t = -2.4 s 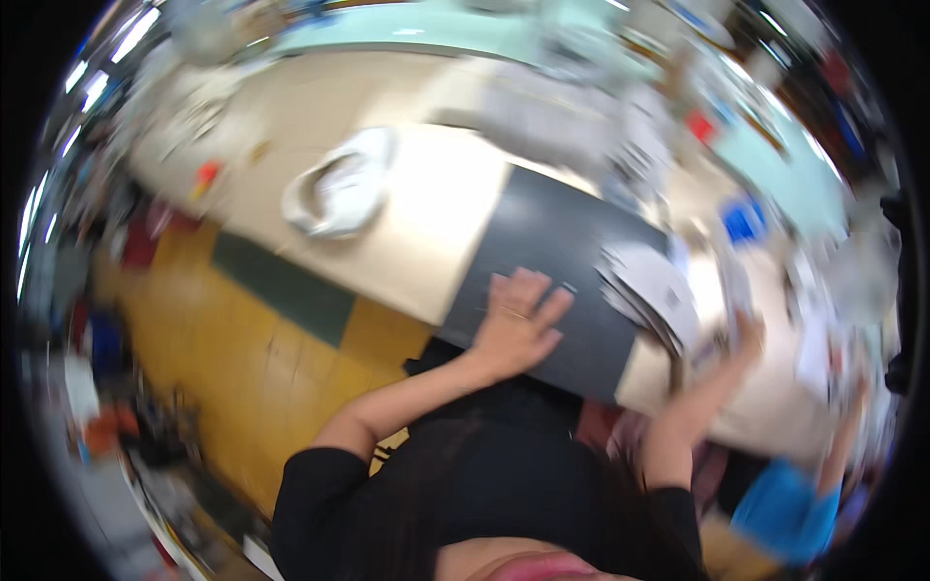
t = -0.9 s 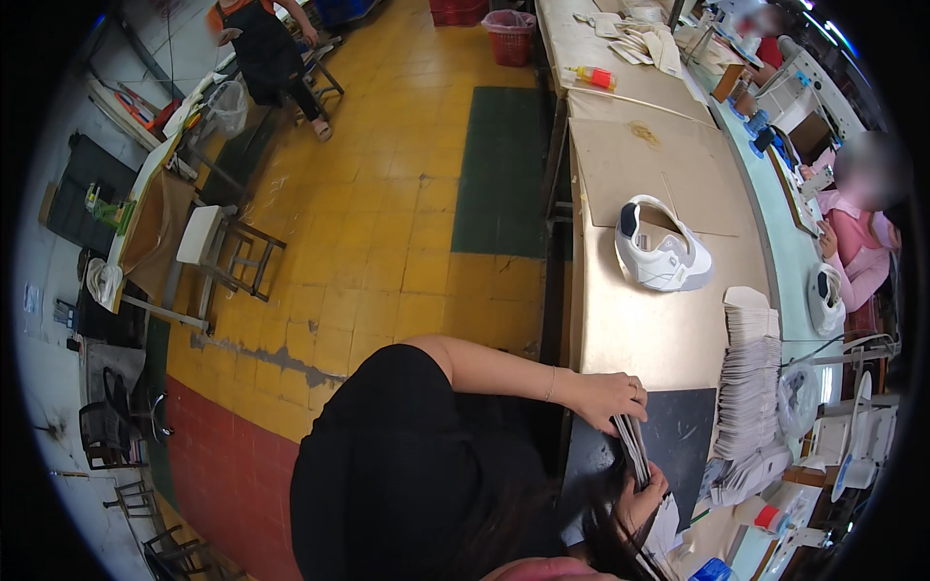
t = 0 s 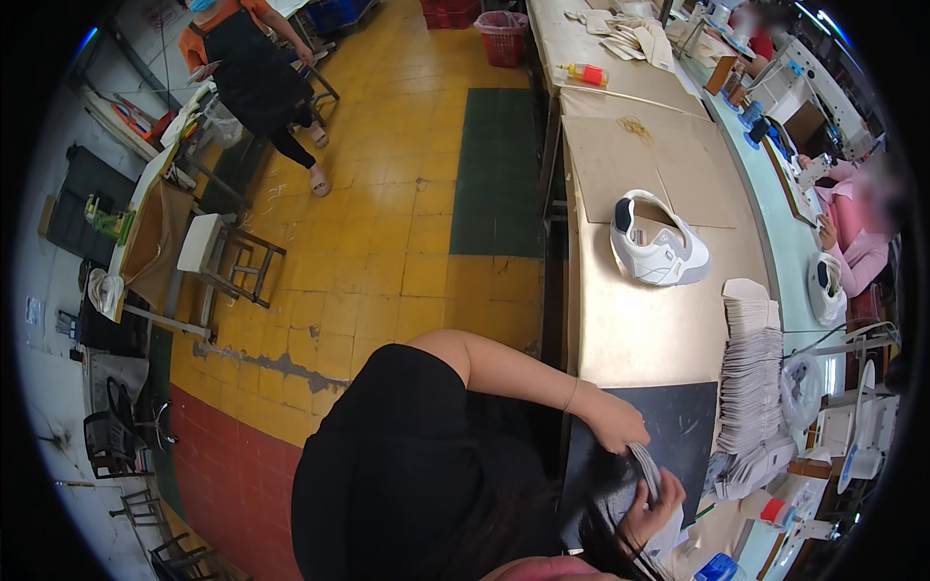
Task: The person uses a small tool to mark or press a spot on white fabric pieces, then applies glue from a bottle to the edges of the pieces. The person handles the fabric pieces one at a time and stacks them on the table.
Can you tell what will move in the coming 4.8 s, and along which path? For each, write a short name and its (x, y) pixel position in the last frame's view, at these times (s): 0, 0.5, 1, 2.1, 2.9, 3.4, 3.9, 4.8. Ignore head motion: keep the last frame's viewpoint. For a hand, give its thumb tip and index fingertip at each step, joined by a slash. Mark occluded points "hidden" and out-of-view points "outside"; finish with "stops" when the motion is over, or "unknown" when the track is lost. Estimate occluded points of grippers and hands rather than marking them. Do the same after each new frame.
small stack of white fabric pieces: (645, 472) (639, 440) (639, 436) (668, 425) (683, 425) (675, 431) stops
small dark thread snips: hidden hidden outside outside (653, 545) (636, 507) (636, 495) (659, 524)
white fabric piece with gray patch: hidden hidden hidden hidden (672, 433) (656, 450) (642, 462) (635, 476)
left hand: (620, 460)/(625, 449) (645, 424)/(634, 450) (642, 409)/(634, 435) (638, 423)/(659, 393) (647, 431)/(663, 420) (645, 454)/(659, 446) (631, 462)/(645, 455) (624, 476)/(643, 467)
right hand: (644, 488)/(663, 475) (656, 553)/(666, 549) outside outside (648, 538)/(662, 539) (630, 494)/(648, 493) (627, 495)/(646, 494) (648, 519)/(659, 523)

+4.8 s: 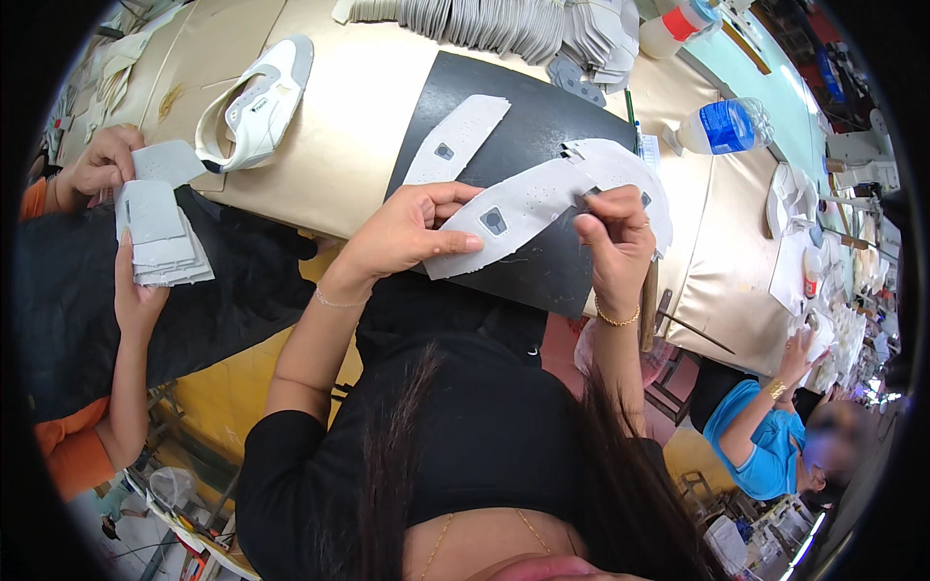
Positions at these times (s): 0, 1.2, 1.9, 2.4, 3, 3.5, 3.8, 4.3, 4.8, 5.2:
small dark thread snips: (593, 202) (533, 241) (538, 244) (533, 247) (535, 244) (526, 244) stops
white fabric piece with gray patch: (497, 219) (504, 234) stops
left hand: (482, 243)/(493, 199) (496, 244)/(480, 216) (486, 291)/(487, 306) (495, 292)/(494, 310) (496, 294)/(497, 309) (496, 295)/(497, 309) (495, 296)/(496, 311) (493, 303)/(493, 318) (496, 295)/(497, 311) (496, 294)/(496, 312)
right hand: (573, 219)/(589, 203) (531, 244)/(537, 240) (532, 244)/(542, 244) (526, 245)/(537, 245) stops

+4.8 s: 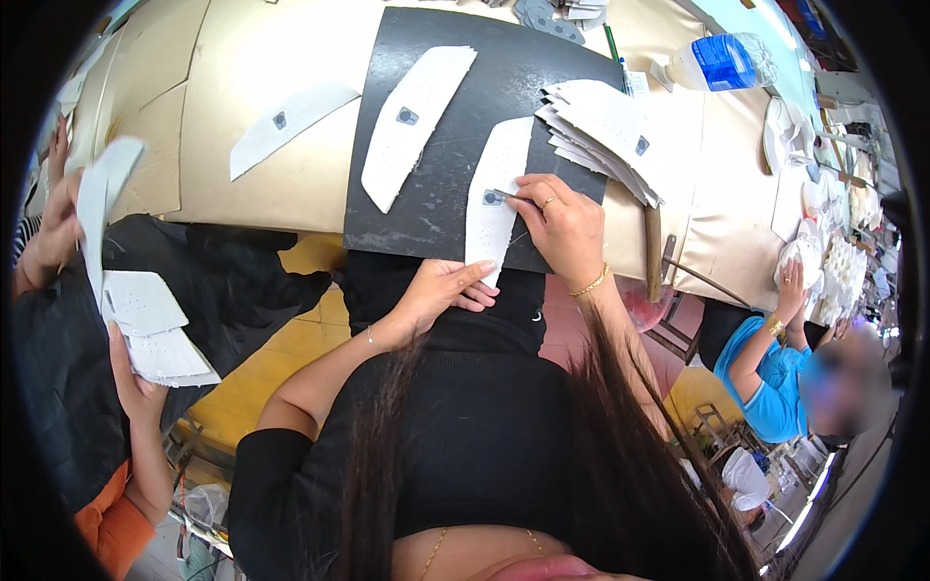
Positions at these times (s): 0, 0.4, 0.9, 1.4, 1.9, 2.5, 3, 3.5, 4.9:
small dark thread snips: (514, 198) (509, 199) (509, 205) (509, 203) (508, 202) (546, 199) (548, 227) (523, 225) (576, 234)
white fabric piece with gray patch: (493, 198) (491, 197) (491, 199) (490, 202) (491, 197) (490, 187) outside outside outside
white fabric piece with gray patch: hidden hidden hidden hidden hidden hidden hidden (411, 117) (497, 190)
left hand: (489, 263)/(492, 279) (489, 262)/(491, 279) (487, 262)/(491, 280) (487, 266)/(491, 282) (489, 261)/(491, 282) (470, 255)/(460, 269) outside (414, 147)/(379, 107) (476, 219)/(478, 177)
right hand: (516, 202)/(528, 200) (512, 203)/(524, 201) (515, 211)/(529, 209) (515, 210)/(527, 207) (513, 207)/(525, 200) (534, 200)/(547, 196) (533, 224)/(543, 222) (511, 224)/(523, 220) (541, 239)/(571, 209)

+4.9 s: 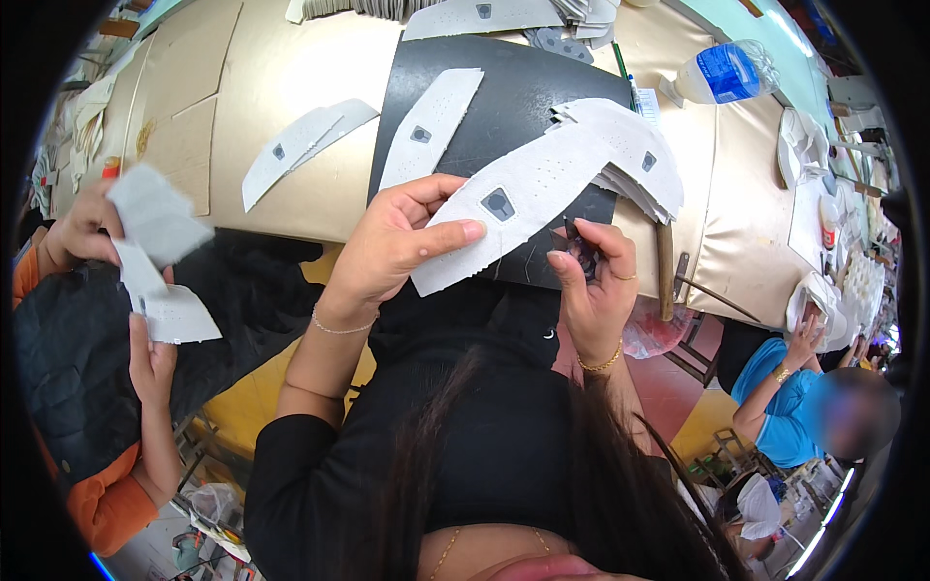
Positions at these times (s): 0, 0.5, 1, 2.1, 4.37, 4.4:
small dark thread snips: (580, 248) (587, 254) (599, 256) (589, 248) (566, 250) (569, 250)
white fabric piece with gray patch: (501, 205) (504, 214) (509, 218) (487, 136) (458, 23) (458, 23)
left hand: (480, 231)/(485, 193) (483, 238)/(490, 202) (492, 237)/(497, 211) (472, 155)/(471, 128) (455, 169)/(474, 130) (457, 172)/(472, 134)
right hand: (546, 253)/(574, 224) (551, 261)/(581, 230) (569, 260)/(598, 232) (560, 251)/(584, 224) (539, 251)/(551, 226) (542, 251)/(553, 228)

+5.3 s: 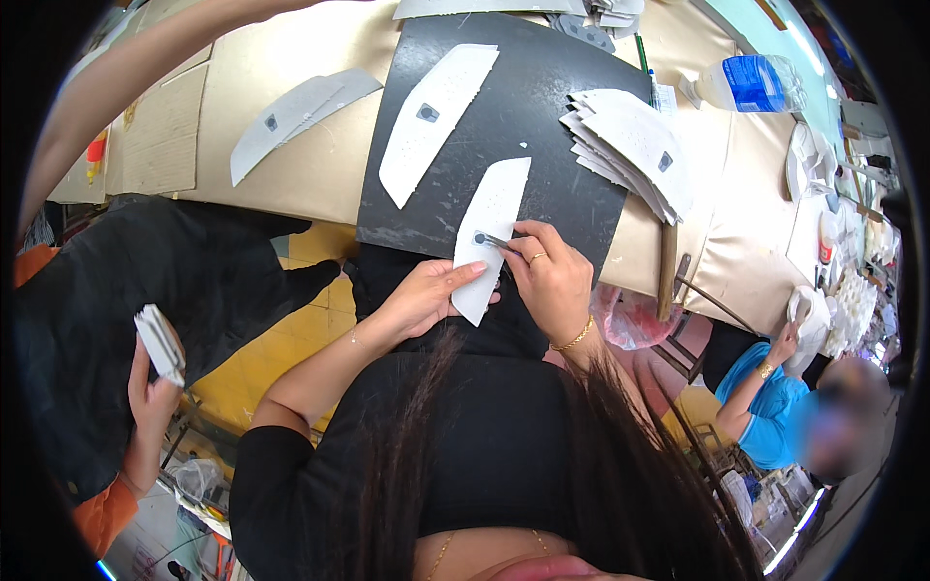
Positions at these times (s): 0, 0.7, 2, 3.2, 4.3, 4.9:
small dark thread snips: (503, 244) (501, 240) (496, 239) (558, 236) (531, 250) (503, 241)
white fabric piece with gray patch: (484, 238) (487, 237) (487, 236) (446, 86) (405, 22) (405, 22)
white fabric piece with gray patch: hidden hidden hidden hidden (432, 113) (488, 231)
left hand: (476, 262)/(491, 272) (485, 269)/(492, 279) (487, 270)/(492, 280) (418, 146)/(418, 111) (432, 141)/(406, 109) (470, 264)/(487, 265)
right hand: (510, 252)/(519, 247) (506, 248)/(516, 244) (505, 246)/(513, 242) (541, 231)/(550, 226) (515, 243)/(525, 238) (516, 247)/(524, 243)

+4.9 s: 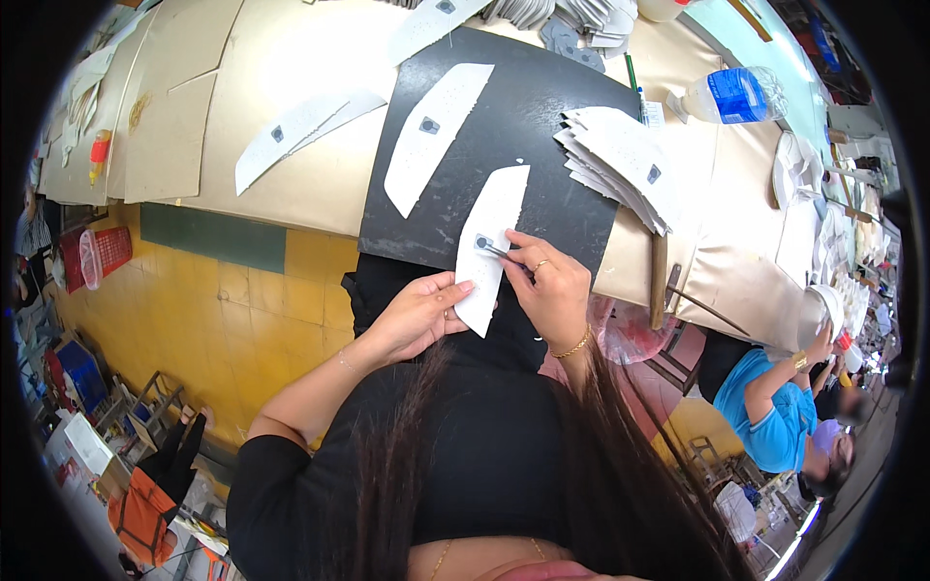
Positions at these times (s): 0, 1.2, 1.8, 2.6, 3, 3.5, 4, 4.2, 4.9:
small stack of white fabric pieces: (432, 131) (432, 131) (432, 131) (432, 131) (432, 131) (432, 131) (432, 131) (432, 131) (481, 236)
small dark thread snips: (500, 253) (498, 251) (496, 248) (500, 250) (501, 248) (545, 248) (528, 254) (522, 245) (515, 250)
white fabric piece with gray patch: (485, 244) (487, 244) (487, 244) (488, 246) (489, 247) (471, 193) (446, 13) stops
left hand: (468, 275)/(484, 278) (481, 280)/(490, 290) (483, 280)/(491, 293) (484, 281)/(491, 293) (485, 284)/(493, 295) (441, 222)/(444, 199) (407, 74)/(375, 44) (430, 153)/(401, 113) (448, 277)/(470, 281)
right hand: (512, 259)/(520, 255) (507, 254)/(514, 249) (507, 258)/(513, 250) (513, 261)/(519, 257) (510, 255)/(517, 253) (525, 247)/(528, 239) (512, 248)/(520, 241) stops

